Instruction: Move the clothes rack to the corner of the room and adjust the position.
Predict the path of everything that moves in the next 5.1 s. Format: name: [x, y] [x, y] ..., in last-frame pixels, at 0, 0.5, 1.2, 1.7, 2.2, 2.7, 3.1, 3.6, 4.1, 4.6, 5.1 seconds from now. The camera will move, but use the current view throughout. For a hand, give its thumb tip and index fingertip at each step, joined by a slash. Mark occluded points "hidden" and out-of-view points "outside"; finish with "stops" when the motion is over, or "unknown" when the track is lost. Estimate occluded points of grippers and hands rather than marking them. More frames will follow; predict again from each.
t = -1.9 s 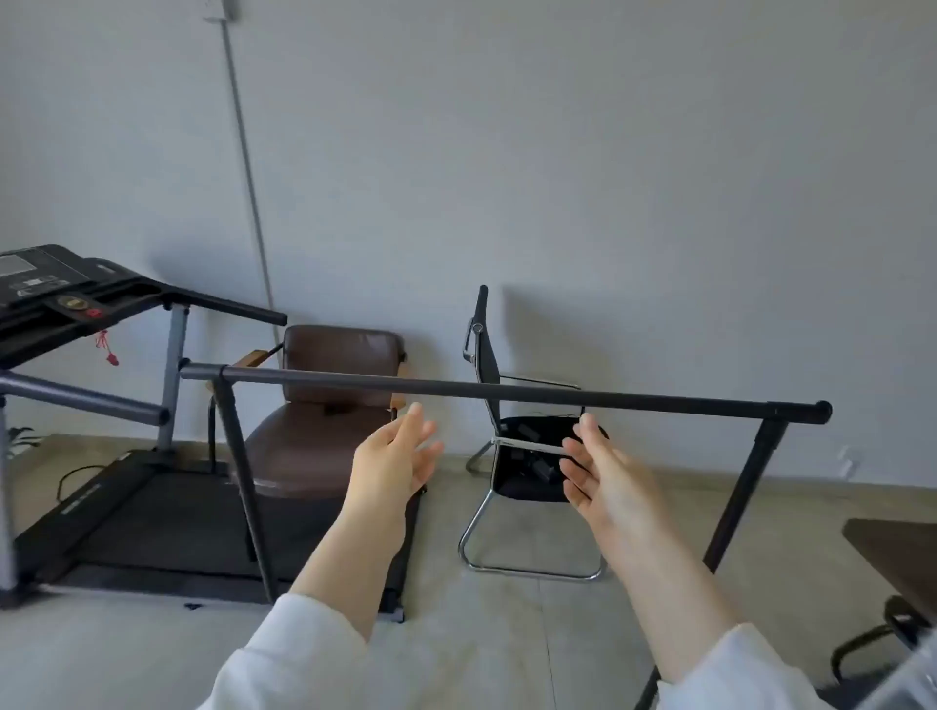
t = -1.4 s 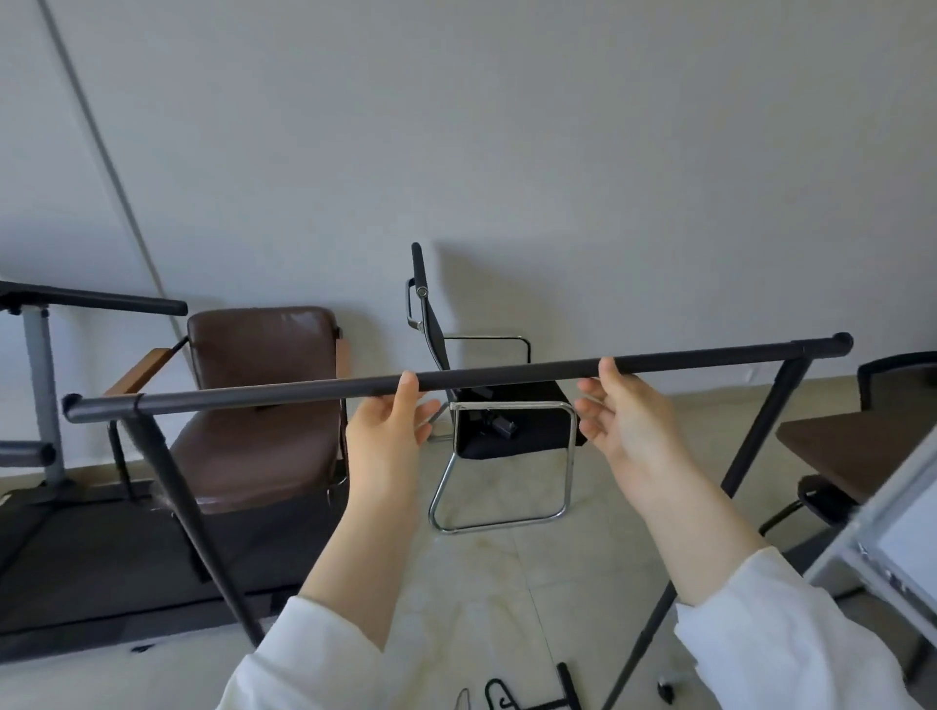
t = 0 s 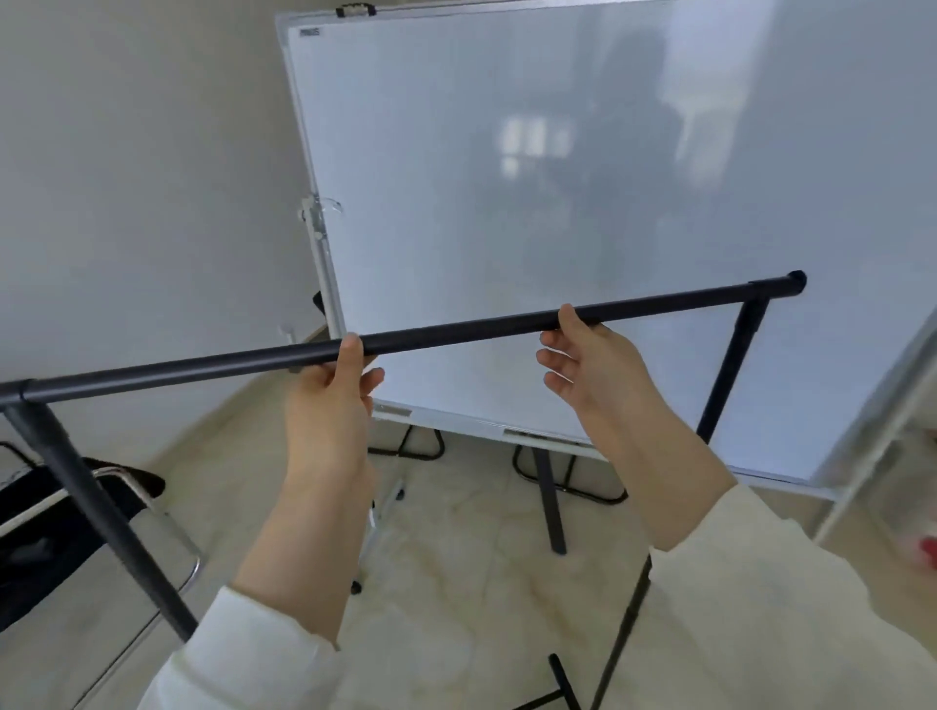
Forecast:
black metal clothes rack: [439, 335] [902, 368] outside outside hidden hidden hidden hidden hidden hidden hidden
left hand: [349, 334]/[366, 352] [777, 337]/[796, 365] outside outside unknown
right hand: [559, 303]/[549, 319] outside outside unknown

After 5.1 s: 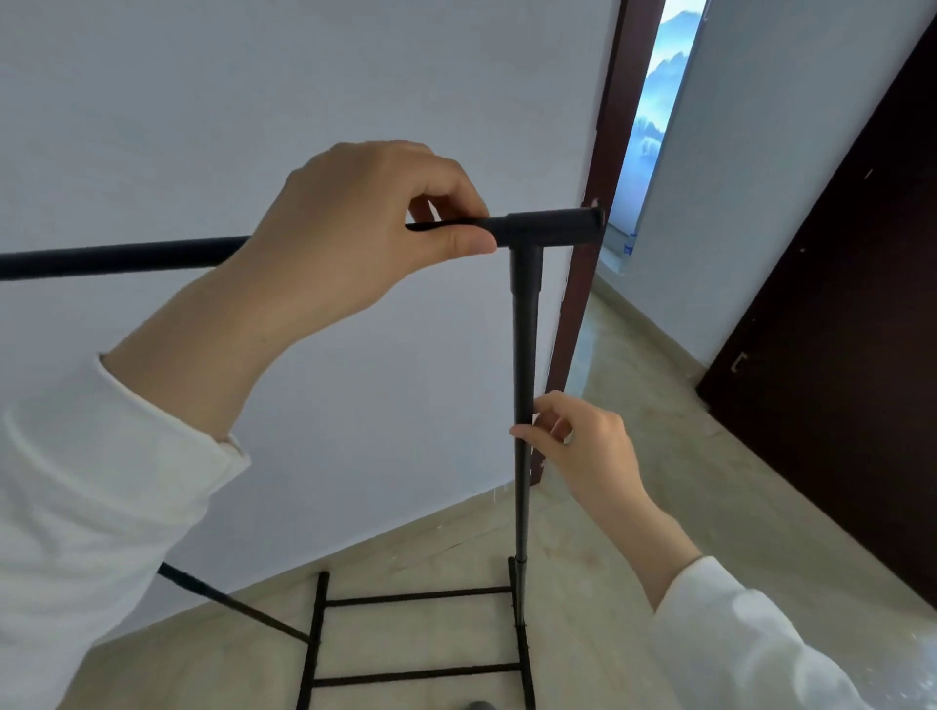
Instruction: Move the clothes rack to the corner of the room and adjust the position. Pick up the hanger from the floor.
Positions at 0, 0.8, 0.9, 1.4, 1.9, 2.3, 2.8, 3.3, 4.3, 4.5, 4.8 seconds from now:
black metal clothes rack: [146, 258] [324, 185] [332, 181] [348, 167] [183, 347] stops
left hand: [503, 231]/[498, 230] [535, 147]/[523, 153] [540, 143]/[527, 148] [528, 130]/[514, 137] [808, 319]/[812, 301] outside unknown
right hand: [508, 428]/[521, 417] [526, 317]/[535, 315] [527, 313]/[537, 310] [522, 297]/[529, 292] [736, 391]/[741, 384] unknown

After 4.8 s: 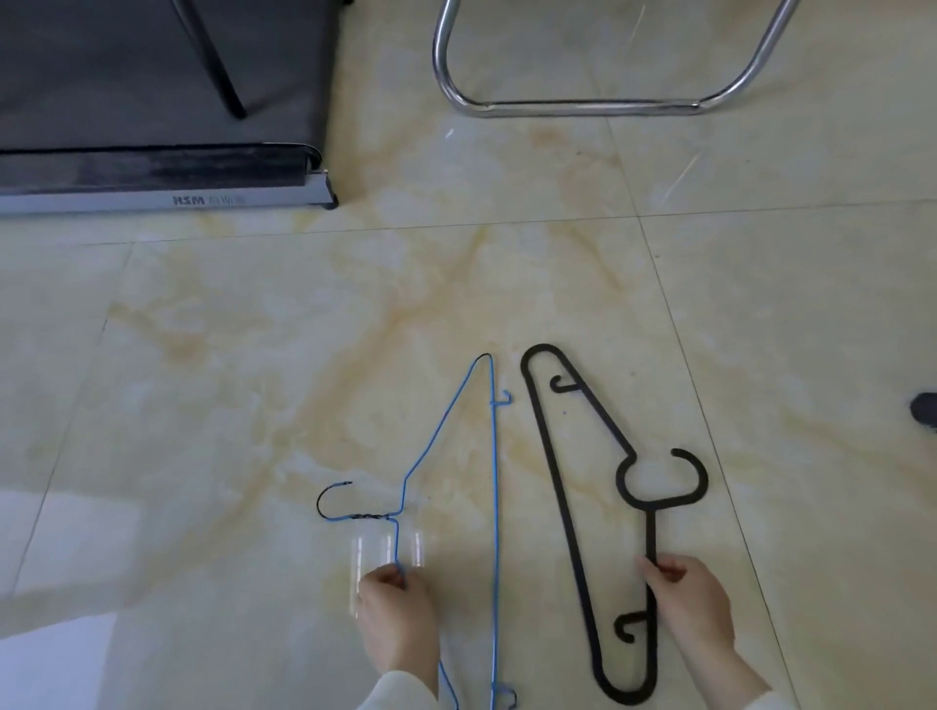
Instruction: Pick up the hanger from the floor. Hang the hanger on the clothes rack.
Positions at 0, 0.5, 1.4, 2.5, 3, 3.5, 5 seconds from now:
blue wire hanger: [447, 527] [493, 563] hidden hidden hidden hidden hidden
black plastic hanger: [603, 515] [696, 569] hidden hidden hidden hidden hidden
left hand: [403, 573]/[400, 569] [497, 592]/[502, 588] unknown
right hand: [638, 553]/[650, 561] [720, 623]/[721, 622] unknown

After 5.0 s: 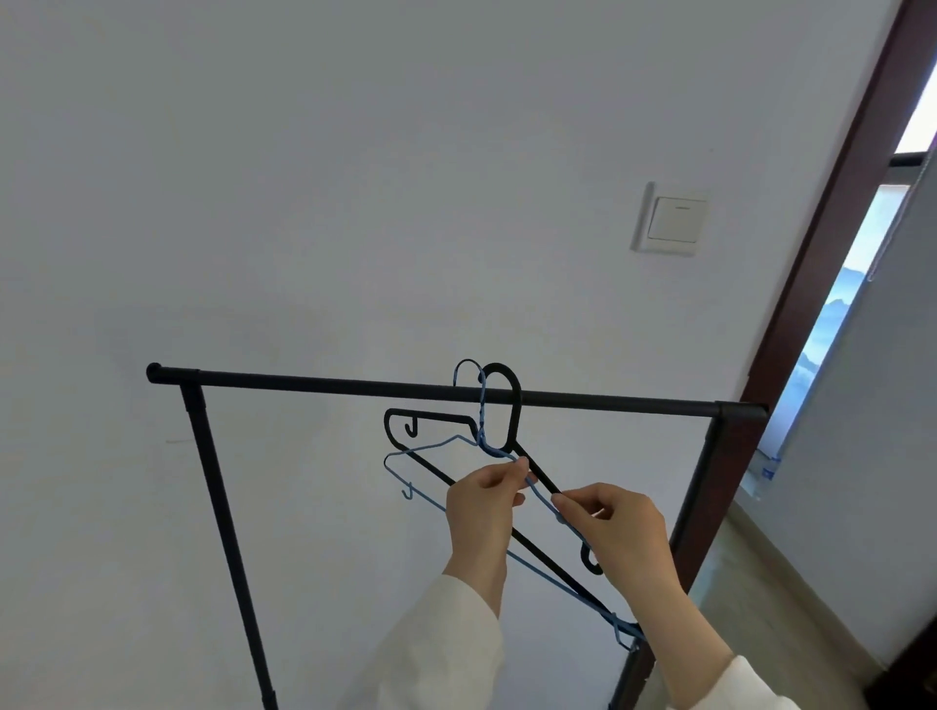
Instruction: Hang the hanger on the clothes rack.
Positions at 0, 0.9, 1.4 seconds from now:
blue wire hanger: [490, 495] [487, 508] [464, 542]
black plastic hanger: [505, 480] [492, 486] [500, 513]
left hand: [524, 454]/[534, 468] [519, 479]/[525, 491] [495, 502]/[471, 490]
right hand: [552, 491]/[554, 508] [534, 516]/[536, 521] [539, 523]/[557, 509]

